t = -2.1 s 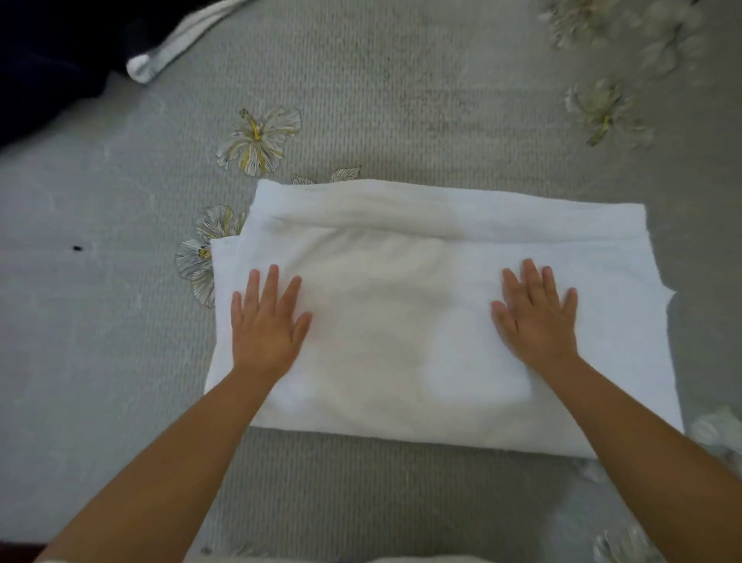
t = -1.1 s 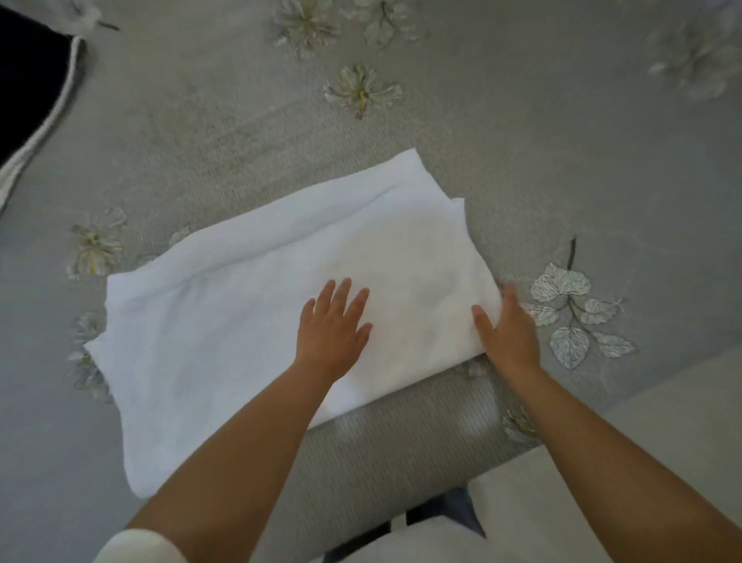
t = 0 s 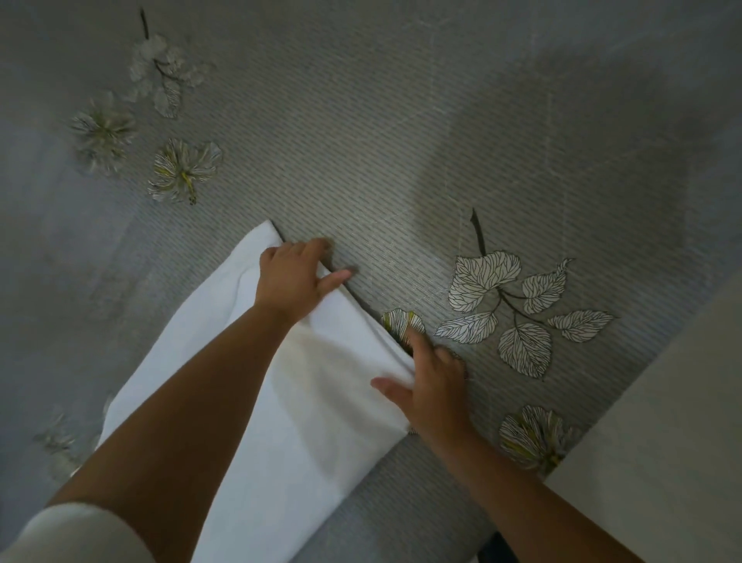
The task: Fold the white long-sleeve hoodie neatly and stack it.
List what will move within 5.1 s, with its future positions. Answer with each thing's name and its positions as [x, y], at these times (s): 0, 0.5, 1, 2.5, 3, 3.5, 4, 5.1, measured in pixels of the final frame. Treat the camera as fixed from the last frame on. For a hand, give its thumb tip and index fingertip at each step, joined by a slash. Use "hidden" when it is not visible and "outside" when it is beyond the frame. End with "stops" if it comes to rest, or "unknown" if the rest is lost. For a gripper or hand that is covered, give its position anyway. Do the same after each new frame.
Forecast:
white long-sleeve hoodie: [296, 406] [279, 414] [245, 448] [258, 436] [267, 422] [246, 397] [236, 400] [225, 397]
left hand: [362, 267]/[323, 242] [217, 279]/[205, 234] [96, 554]/[113, 476] outside/[117, 556] outside/[147, 531] outside/[182, 513] outside/[174, 510] [158, 560]/[172, 523]
right hand: [368, 379]/[408, 327] [349, 298]/[384, 219] outside/[222, 551] outside outside outside/[220, 526] outside/[210, 518] [226, 553]/[217, 522]

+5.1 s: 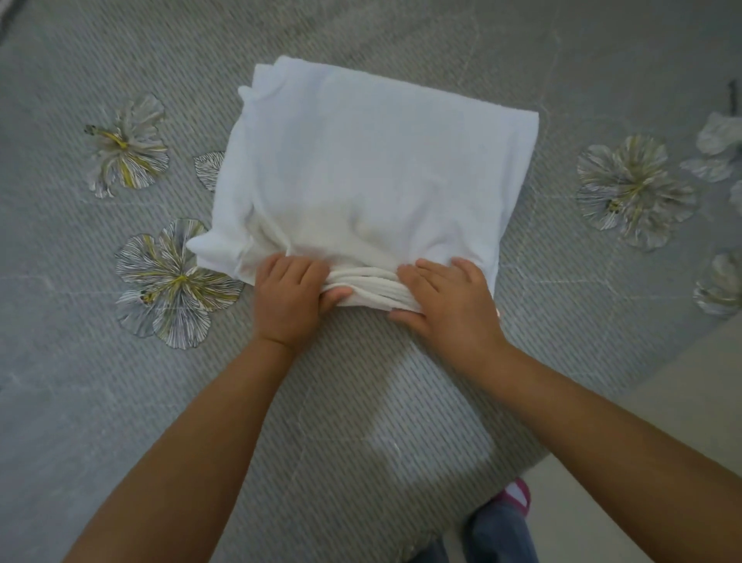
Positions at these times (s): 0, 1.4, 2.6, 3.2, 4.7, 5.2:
white long-sleeve hoodie: [377, 188] hidden hidden outside outside outside

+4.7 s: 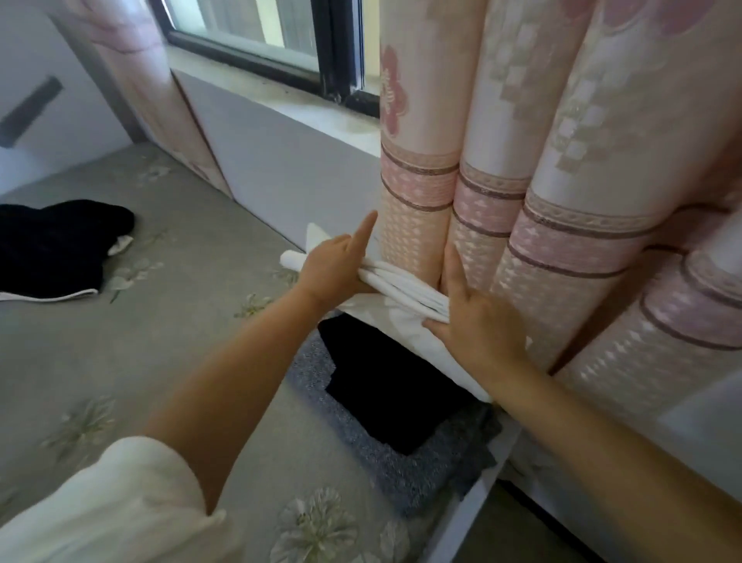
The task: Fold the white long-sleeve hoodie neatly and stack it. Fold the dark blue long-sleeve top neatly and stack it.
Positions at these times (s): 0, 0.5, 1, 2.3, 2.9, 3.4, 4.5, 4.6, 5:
white long-sleeve hoodie: [400, 313] [396, 353] [396, 362] hidden hidden hidden hidden hidden hidden
left hand: [378, 282]/[369, 208] [322, 394]/[336, 352] [285, 459]/[284, 417] unknown
right hand: [425, 323]/[453, 244] [363, 454]/[378, 401] [357, 500]/[351, 448] unknown

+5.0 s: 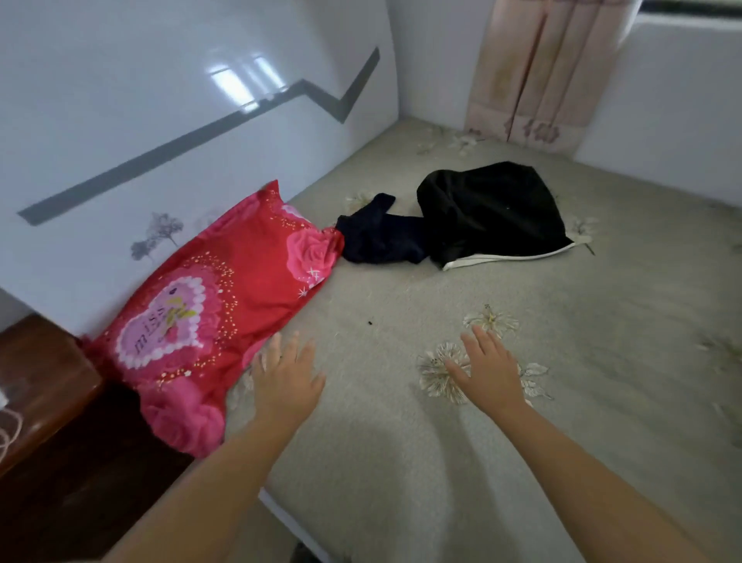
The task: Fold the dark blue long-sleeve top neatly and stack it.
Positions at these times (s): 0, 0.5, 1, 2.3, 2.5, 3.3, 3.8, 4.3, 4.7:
dark blue long-sleeve top: [383, 234] [383, 234] [374, 234] [401, 338] [416, 351] [443, 386] [439, 418] [504, 394] [652, 279]
left hand: [321, 366]/[308, 333] [340, 290]/[334, 274] [332, 299]/[324, 290] [367, 387]/[372, 382] [381, 388]/[386, 378] [450, 414]/[431, 399] [511, 409]/[509, 394] [550, 342]/[522, 341] [643, 157]/[594, 167]
right hand: [444, 359]/[461, 331] [395, 276]/[409, 268] [362, 239]/[368, 242] [410, 385]/[421, 390] [481, 428]/[476, 446] [508, 457]/[519, 481] [503, 477]/[526, 499] [585, 408]/[587, 436] outside

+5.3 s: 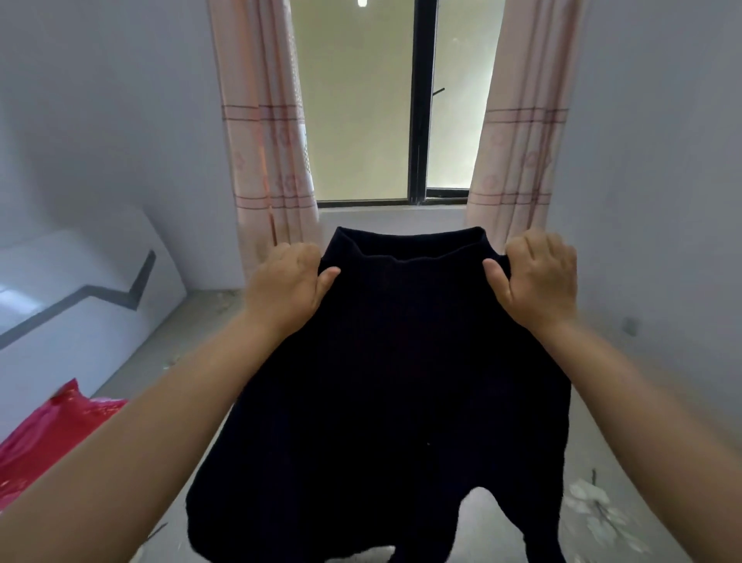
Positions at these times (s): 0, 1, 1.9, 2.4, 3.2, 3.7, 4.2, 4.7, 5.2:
dark blue long-sleeve top: [394, 395] [389, 409] [380, 433] [376, 466] [405, 426] [432, 401] [410, 442] [405, 465] [415, 476]
left hand: [346, 263]/[310, 271] [355, 372]/[345, 362] [356, 388]/[348, 378] [412, 431]/[405, 413] [440, 406]/[429, 402] [483, 425]/[478, 417] [428, 438]/[415, 437] [366, 555]/[354, 539] outside/[345, 548]
right hand: [492, 253]/[518, 267] [402, 358]/[414, 360] [389, 384]/[394, 372] [453, 449]/[460, 449] [519, 443]/[534, 433] [584, 426]/[596, 416] [466, 460]/[475, 446] [487, 561]/[484, 537] outside

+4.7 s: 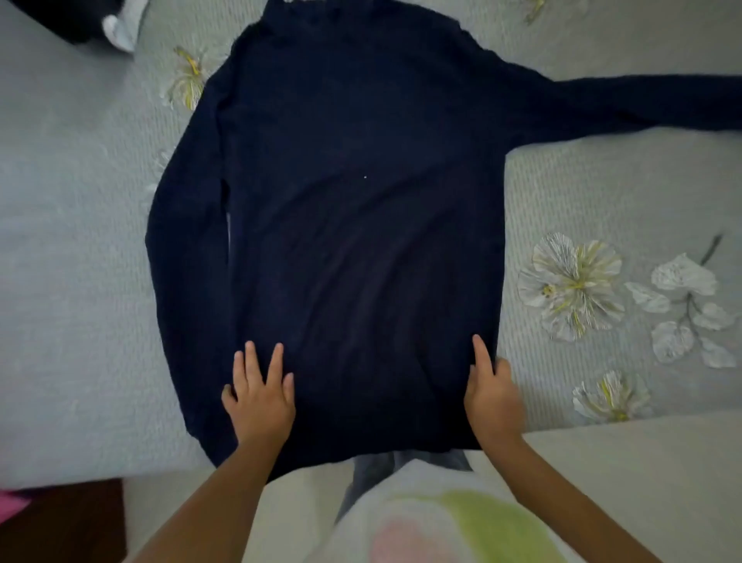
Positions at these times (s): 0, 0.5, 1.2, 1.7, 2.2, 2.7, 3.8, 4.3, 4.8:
dark blue long-sleeve top: [359, 238] [371, 274] [370, 259] [460, 137] [519, 96] [533, 97] [336, 213] [349, 238] [349, 238]
left hand: [291, 372]/[276, 344] [259, 405]/[260, 363] [453, 259]/[443, 215] [581, 143]/[569, 117] [641, 100]/[587, 110] [684, 103]/[607, 90] [184, 228]/[177, 229] [195, 252]/[195, 247] [190, 370]/[196, 353]
right hand: [472, 375]/[477, 341] [561, 434]/[548, 381] [687, 247]/[688, 235] outside outside outside [241, 153]/[253, 124] [242, 190]/[238, 153] [281, 275]/[282, 242]

